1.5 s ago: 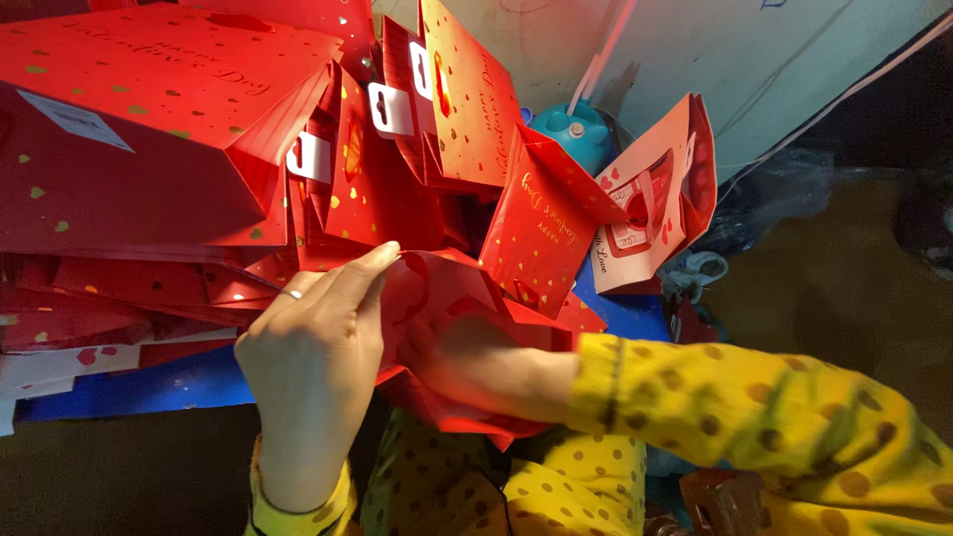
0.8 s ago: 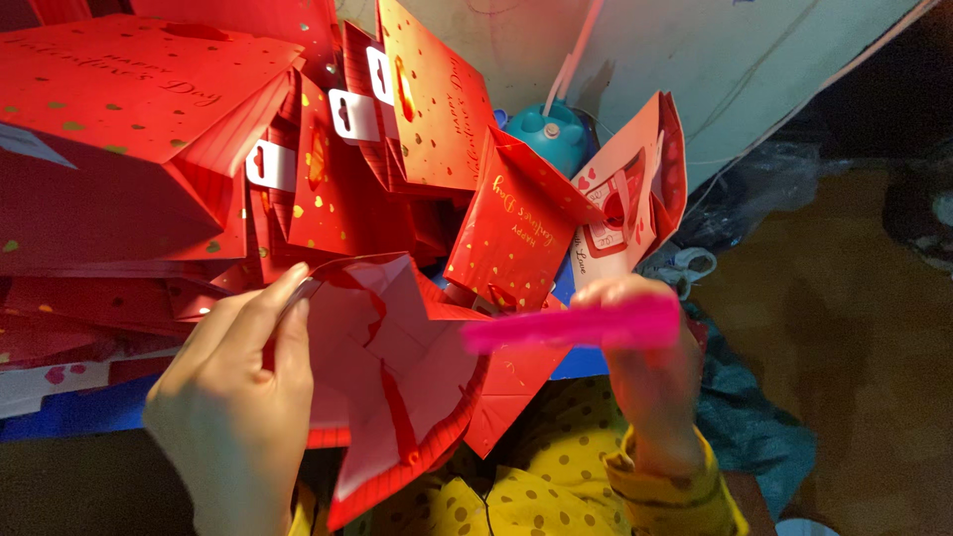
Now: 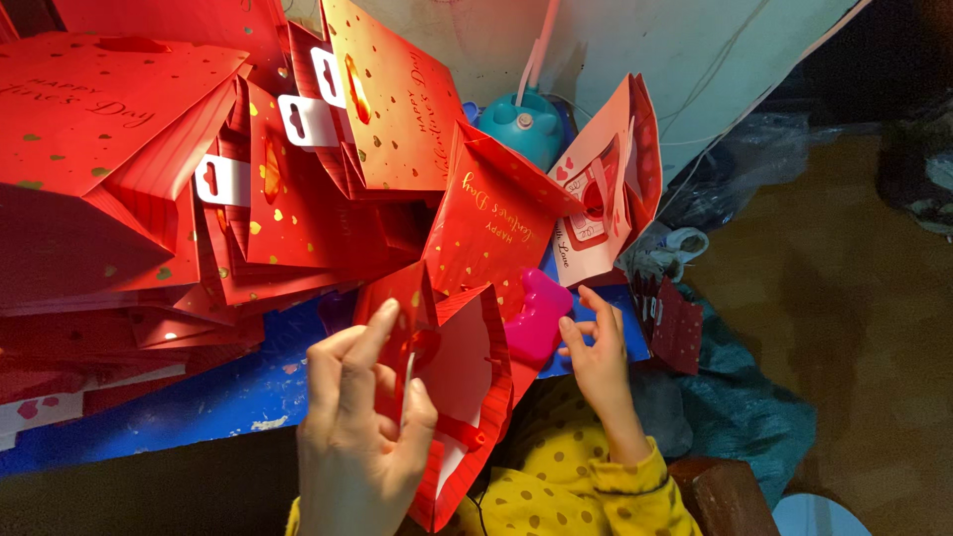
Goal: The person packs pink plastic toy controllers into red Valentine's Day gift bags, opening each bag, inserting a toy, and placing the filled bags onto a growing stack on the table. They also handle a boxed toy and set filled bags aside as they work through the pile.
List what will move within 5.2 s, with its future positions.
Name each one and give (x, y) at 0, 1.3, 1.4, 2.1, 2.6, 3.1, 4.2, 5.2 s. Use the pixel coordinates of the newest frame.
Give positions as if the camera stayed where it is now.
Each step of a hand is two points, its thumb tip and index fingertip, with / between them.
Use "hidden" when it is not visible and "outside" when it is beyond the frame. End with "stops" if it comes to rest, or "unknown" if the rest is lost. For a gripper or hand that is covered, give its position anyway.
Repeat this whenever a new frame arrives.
red Valentine's gift bag with gold hearts: (444, 387) (394, 376) (387, 388) (346, 386) (340, 386) (342, 406) (288, 391) (288, 391)
pink plastic controller-shaped shell: (536, 317) (536, 317) (536, 317) (536, 317) (536, 317) (536, 317) (536, 317) (513, 334)
pink plastic controller-shaped shell: hidden (328, 305) (328, 305) (328, 305) (362, 294) (361, 296) (357, 361) (415, 379)
left hand: (411, 383)/(389, 301) (370, 391)/(330, 322) (395, 374)/(355, 319) (356, 331)/(348, 312) (359, 313)/(359, 306) (350, 317)/(359, 308) (335, 367)/(338, 348) (399, 359)/(408, 348)
right hand: (560, 318)/(577, 286) (519, 330)/(501, 309) (519, 326)/(491, 306) (450, 339)/(445, 315) (443, 354)/(439, 326) (443, 363)/(432, 335) (424, 355)/(424, 322) (495, 367)/(537, 293)

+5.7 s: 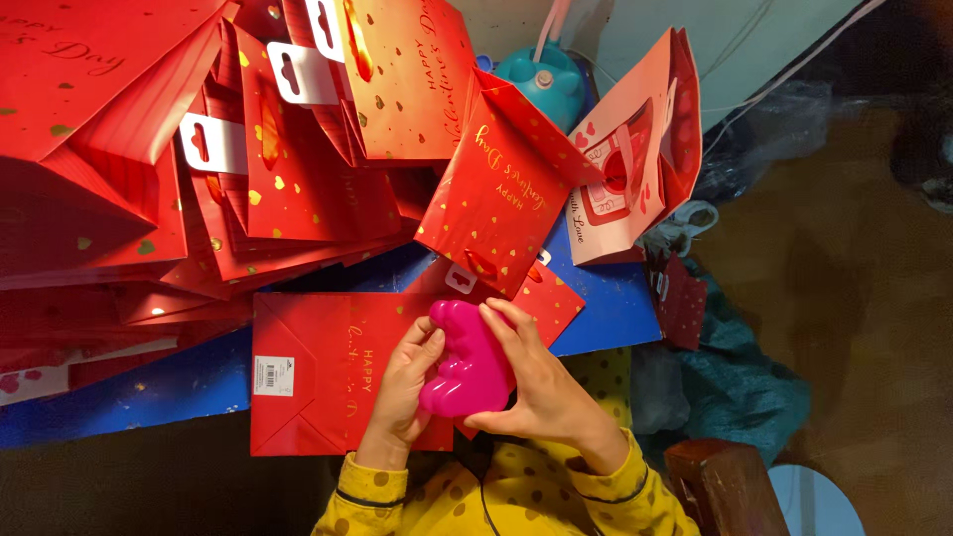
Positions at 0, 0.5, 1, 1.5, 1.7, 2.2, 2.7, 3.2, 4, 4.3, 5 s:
pink plastic controller-shaped shell: (474, 362) (489, 339) (582, 310) (668, 314) (691, 322) (757, 335) (647, 249) (617, 249) stops
pink plastic controller-shaped shell: (442, 350) (469, 335) hidden hidden hidden (745, 330) hidden hidden hidden hidden hidden
white and red gift bag with sardine tin print: (633, 153) (633, 153) (633, 153) (633, 153) (643, 141) (587, 160) (415, 285) (243, 372) (369, 367) (374, 366) (427, 373)
left hand: (441, 332)/(449, 322) (482, 337)/(473, 302) (546, 340)/(528, 286) (720, 271)/(656, 201) (712, 221)/(661, 173) (579, 227)/(584, 281) (377, 352)/(390, 358) (300, 488)/(286, 444) (324, 440)/(293, 357) (323, 435)/(282, 349) (324, 456)/(285, 408)
right hand: (469, 427)/(482, 306) (479, 402)/(497, 297) (594, 330)/(616, 278) (670, 327)/(702, 286) (697, 338)/(731, 297) (785, 362)/(787, 298) (670, 251)/(680, 218) (653, 247)/(670, 215) (410, 407)/(361, 395) (402, 432)/(348, 419) (453, 439)/(439, 419)

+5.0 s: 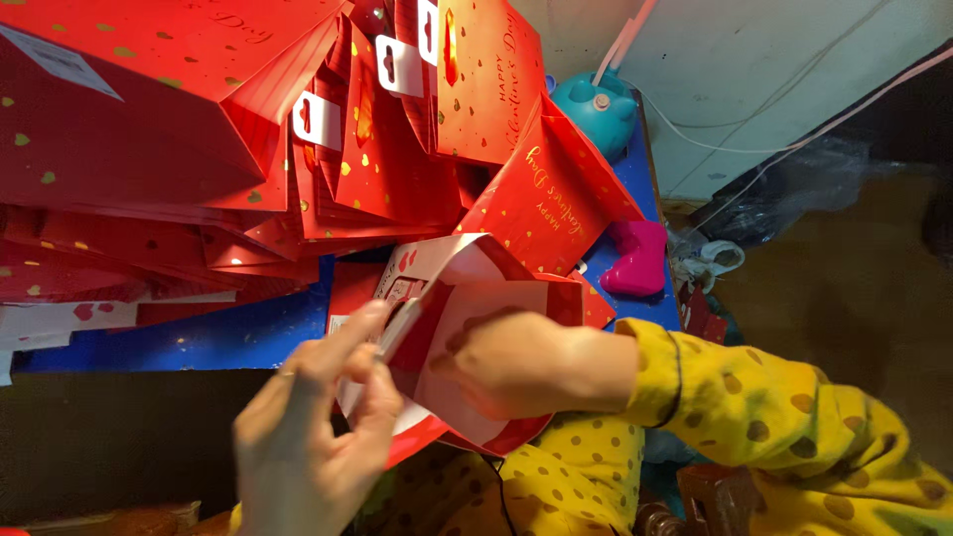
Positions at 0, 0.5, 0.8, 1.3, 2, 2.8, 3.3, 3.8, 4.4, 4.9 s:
white and red gift bag with sardine tin print: (454, 342) (449, 334) (440, 339) (424, 326) (442, 353) (442, 353) (442, 353) (471, 337) (459, 343) (444, 360)
pink toy controller case with buttons: hidden hidden hidden (641, 301) (643, 353) (682, 177) (657, 181) stops
left hand: (379, 367)/(363, 307) (376, 358)/(368, 326) (333, 340)/(319, 310) (344, 324)/(342, 282) (605, 353)/(597, 301) (613, 330)/(620, 307) (655, 418)/(678, 361) (430, 439)/(445, 324) (440, 364)/(403, 305) (471, 438)/(422, 327)
right hand: (476, 396)/(464, 379) (404, 375)/(395, 359) (409, 361)/(401, 345) (628, 357)/(632, 286) (682, 335)/(649, 330) (687, 124)/(679, 163) (704, 192)/(690, 147) (625, 344)/(597, 250) (571, 344)/(582, 286) (531, 366)/(537, 304)

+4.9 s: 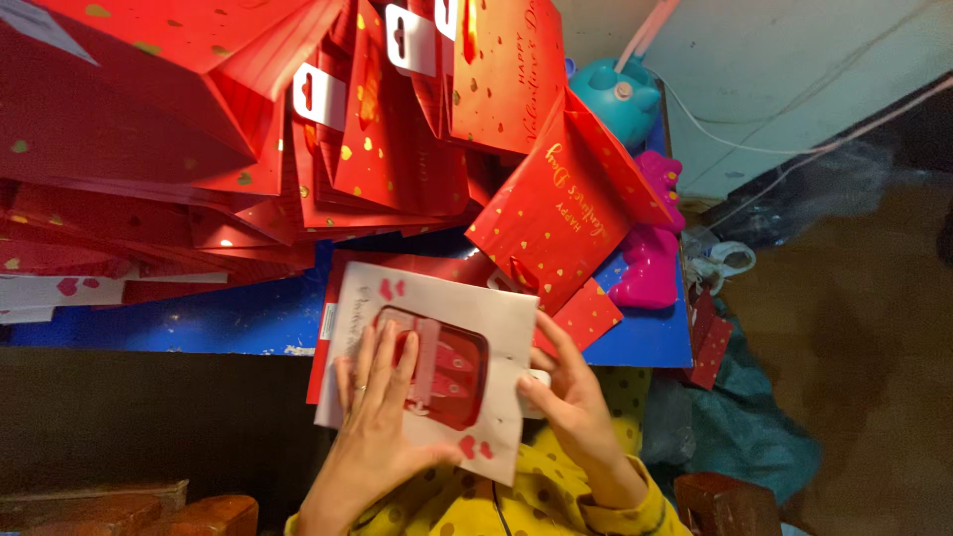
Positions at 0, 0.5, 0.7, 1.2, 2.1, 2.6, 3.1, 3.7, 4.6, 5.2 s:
white and red gift bag with sardine tin print: (429, 368) (377, 350) (365, 353) (408, 331) stops
red Valentine's gift bag with gold hearts: (566, 201) (566, 201) (566, 201) (566, 201) (566, 201) (571, 194) (606, 180) (638, 219) (571, 348) (538, 423)
left hand: (454, 453)/(405, 335) (365, 430)/(394, 372) (378, 405)/(396, 375) (426, 379)/(408, 339) (467, 357)/(441, 301) (464, 363)/(440, 303) (465, 358)/(443, 298) (514, 342)/(479, 261) (525, 355)/(507, 360) (461, 315)/(443, 310)
right hand: (521, 380)/(530, 313) (484, 380)/(475, 323) (500, 370)/(495, 329) (500, 363)/(486, 353) (537, 322)/(553, 283) (546, 296)/(553, 260) (617, 284)/(606, 268) (741, 362)/(736, 334) (615, 382)/(620, 360) outside/(571, 532)

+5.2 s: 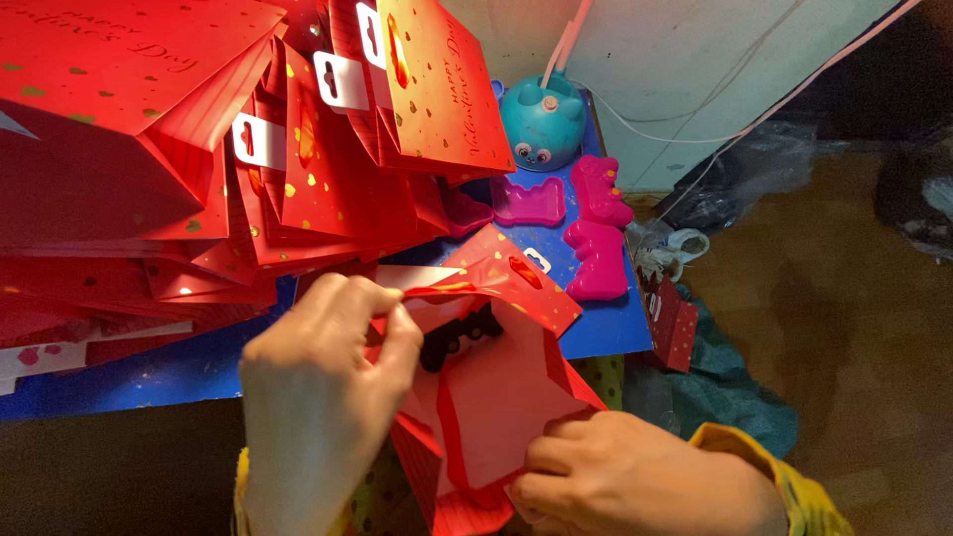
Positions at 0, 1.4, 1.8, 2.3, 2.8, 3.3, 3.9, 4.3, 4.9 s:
red Valentine's gift bag with gold hearts: (484, 395) (442, 336) (401, 350) (418, 337) (437, 336) (446, 324) (408, 309) (380, 327) (407, 360)
black toy game controller: (459, 335) (376, 328) (405, 355) (551, 311) (628, 238) (516, 230) stops
left hand: (403, 308)/(385, 306) (329, 318)/(324, 305) (282, 315)/(271, 300) (312, 324)/(306, 305) (338, 325)/(331, 306) (386, 428)/(329, 320) (405, 383)/(391, 368) (344, 422)/(363, 381) (463, 455)/(450, 421)
right hand: (536, 525)/(535, 496) (428, 358)/(410, 341) (462, 367)/(424, 344) (588, 315)/(558, 265) (644, 251)/(615, 240) (536, 261)/(545, 231) (488, 328)/(484, 255) (518, 249)/(466, 241) (477, 309)/(462, 282)

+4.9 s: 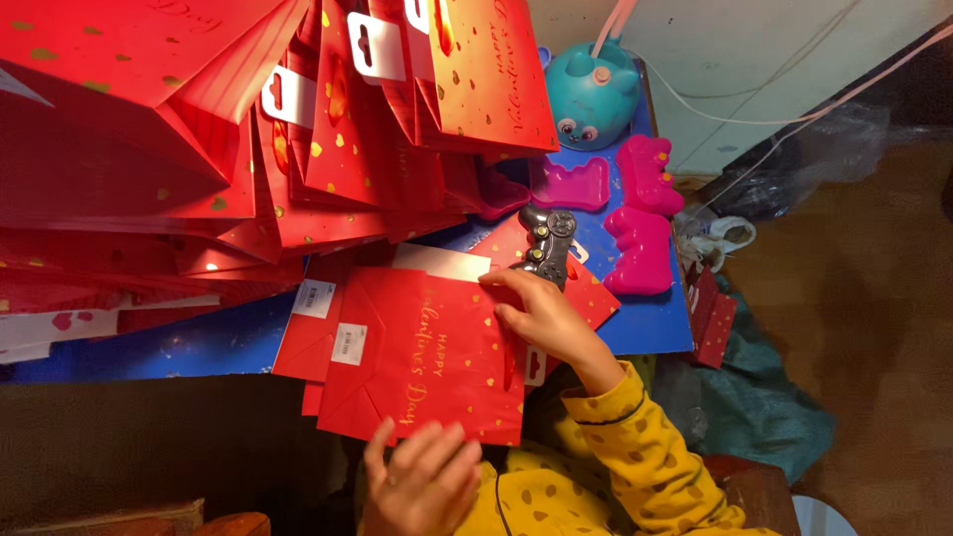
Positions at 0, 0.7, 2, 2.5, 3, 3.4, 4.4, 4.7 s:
white and red gift bag with sardine tin print: (350, 290) (350, 290) (464, 243) (416, 310) (312, 384) (367, 372) (297, 374) (263, 377)
red Valentine's gift bag with gold hearts: (424, 357) (396, 325) (476, 321) (466, 337) (473, 327) (505, 287) stops
left hand: (478, 464)/(466, 432) (401, 398)/(422, 326) (372, 331)/(354, 293) (364, 367)/(352, 359) (211, 478)/(204, 467) (264, 407)/(273, 399) (312, 425)/(282, 412) (319, 413)/(221, 426)
right hand: (501, 308)/(486, 277) (563, 299)/(557, 279) (585, 301)/(577, 286) (528, 319)/(557, 276) (526, 320)/(555, 275) (519, 364)/(510, 324) (336, 304)/(317, 271) (303, 275)/(293, 273)

